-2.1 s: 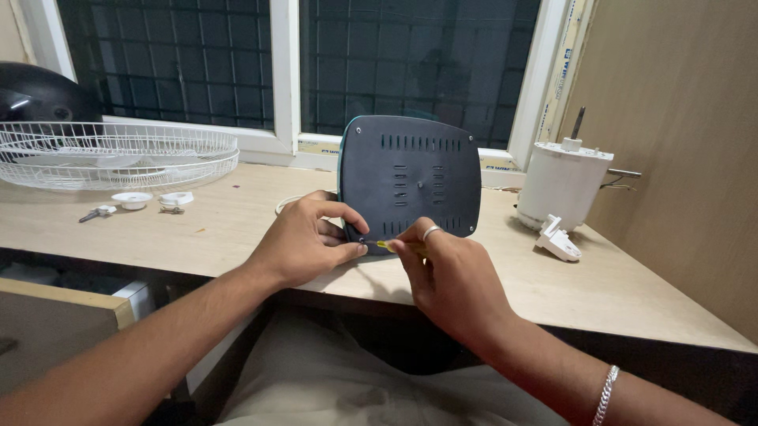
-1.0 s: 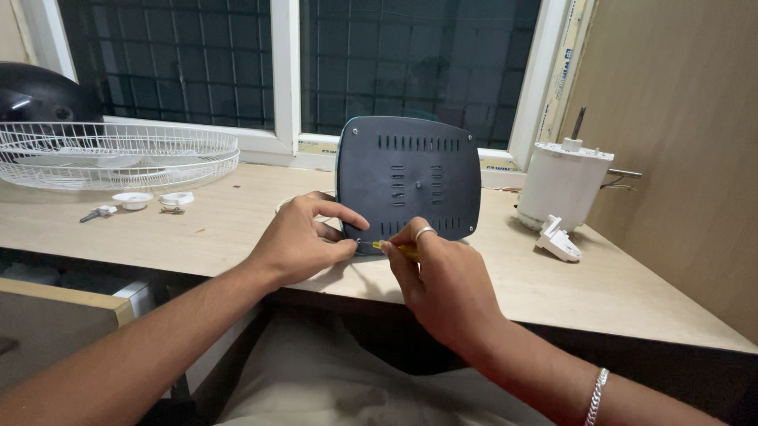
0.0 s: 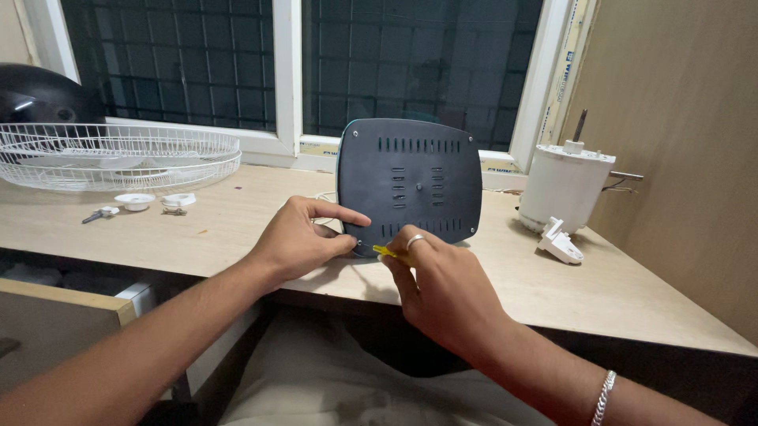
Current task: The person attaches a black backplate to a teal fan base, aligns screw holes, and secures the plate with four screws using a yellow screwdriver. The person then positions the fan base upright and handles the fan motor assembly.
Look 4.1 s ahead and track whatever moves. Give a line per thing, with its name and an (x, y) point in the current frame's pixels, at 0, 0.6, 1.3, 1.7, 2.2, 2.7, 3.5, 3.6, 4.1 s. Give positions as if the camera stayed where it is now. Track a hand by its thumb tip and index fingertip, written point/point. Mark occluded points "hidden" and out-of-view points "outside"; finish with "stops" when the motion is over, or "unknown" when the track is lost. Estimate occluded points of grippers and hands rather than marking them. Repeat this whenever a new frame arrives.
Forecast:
teal fan base with black backplate: (410, 187) (409, 188) (409, 186) (408, 187) (407, 187) (409, 187) (427, 181) (426, 186) (419, 192)
yellow screwdriver: (386, 251) (384, 247) (507, 224) (507, 245) (508, 249) hidden hidden hidden hidden
left hand: (349, 245)/(366, 226) (348, 246)/(366, 225) (341, 243)/(344, 241) (356, 233)/(333, 219) (358, 230)/(332, 197) (364, 231)/(344, 190) (395, 252)/(399, 189) (396, 255)/(402, 197) (385, 262)/(394, 210)
right hand: (389, 263)/(399, 254) (384, 247)/(395, 251) (519, 223)/(520, 224) (492, 255)/(503, 244) (487, 257)/(501, 254) (466, 217)/(484, 200) (519, 154)/(449, 192) (517, 158)/(453, 191) (493, 180)/(470, 190)

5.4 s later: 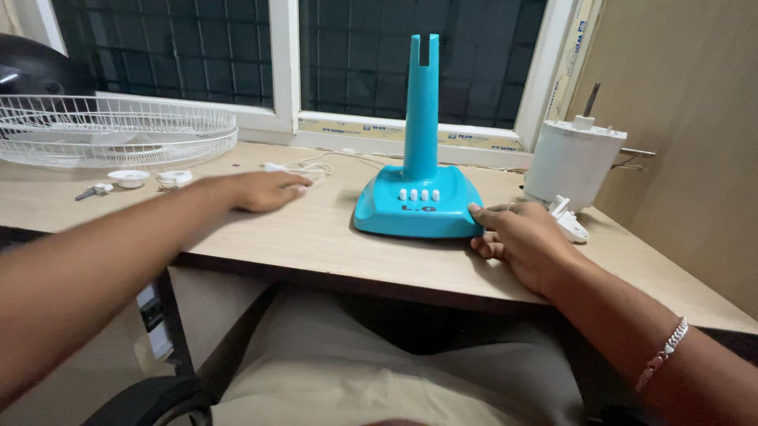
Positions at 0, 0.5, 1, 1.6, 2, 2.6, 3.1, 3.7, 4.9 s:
teal fan base with black backplate: (419, 178) (418, 181) (399, 182) (378, 169) (385, 171) (389, 170) (386, 172) (388, 171) (348, 152)
white fan motor housing: (572, 164) (572, 164) (572, 164) (572, 164) (560, 166) (563, 165) (486, 132) (487, 160) (483, 163)
white power cord with plug: (290, 170) (245, 163) (263, 167) stops
left hand: (300, 191)/(305, 183) (319, 163)/(299, 145) (438, 138)/(394, 143) (395, 140)/(368, 119) (396, 134)/(383, 122) (405, 144)/(374, 124) (404, 146)/(374, 126) (407, 145)/(375, 126) (366, 145)/(331, 112)
right hand: (473, 209)/(474, 223) (465, 213)/(476, 230) (423, 245)/(437, 236) (575, 158)/(618, 175) (548, 165)/(635, 160) (533, 165)/(589, 153) (460, 138)/(499, 116) (456, 157)/(499, 149) (453, 171)/(500, 152)

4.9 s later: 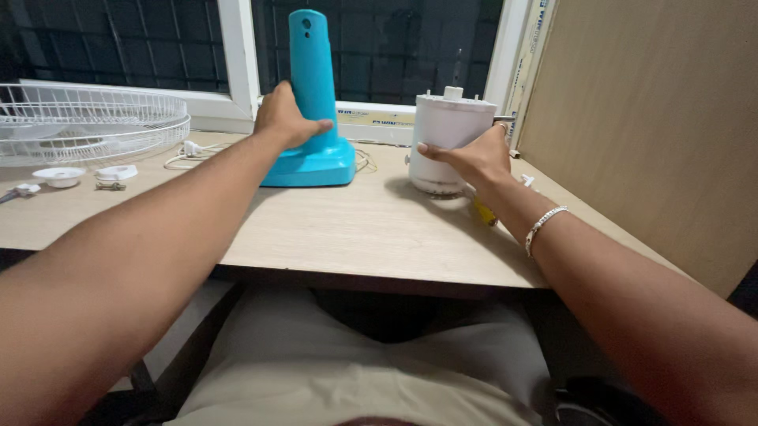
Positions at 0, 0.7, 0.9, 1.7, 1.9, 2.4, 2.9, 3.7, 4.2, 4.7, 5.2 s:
teal fan base with black backplate: (310, 136) (295, 137) stops
white fan motor housing: (450, 143) (432, 139) (430, 138) (435, 144) stops
white plastic neck bracket: (527, 182) (527, 182) (524, 182) (516, 182) (508, 140) (483, 100) (460, 93) (373, 80) (377, 113) (384, 123) (384, 130)
left hand: (331, 129)/(292, 95) (432, 145)/(400, 117) (440, 155)/(401, 113) (444, 168)/(395, 87) (449, 166)/(400, 87) (426, 143)/(402, 109) (416, 145)/(395, 143) (376, 79)/(413, 101) (369, 104)/(383, 127) (379, 118)/(389, 136) (382, 142)/(381, 146)
right hand: (420, 153)/(467, 132) (422, 157)/(471, 135) (430, 169)/(447, 141) (501, 187)/(510, 171) (508, 153)/(521, 123) (492, 111)/(501, 89) (475, 101)/(474, 93) (425, 97)/(424, 93) (456, 116)/(478, 79) (443, 142)/(457, 109) (440, 140)/(450, 111)

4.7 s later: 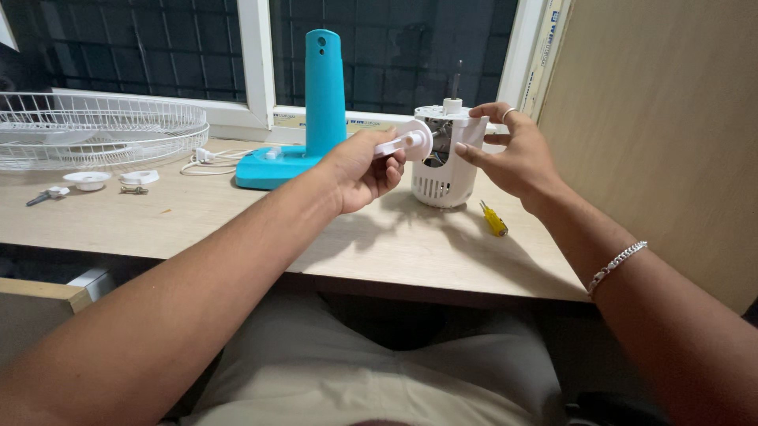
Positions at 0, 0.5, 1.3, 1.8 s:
left hand: (393, 128)/(402, 146) (395, 152)/(394, 156) (386, 157)/(384, 157) (391, 167)/(390, 164)

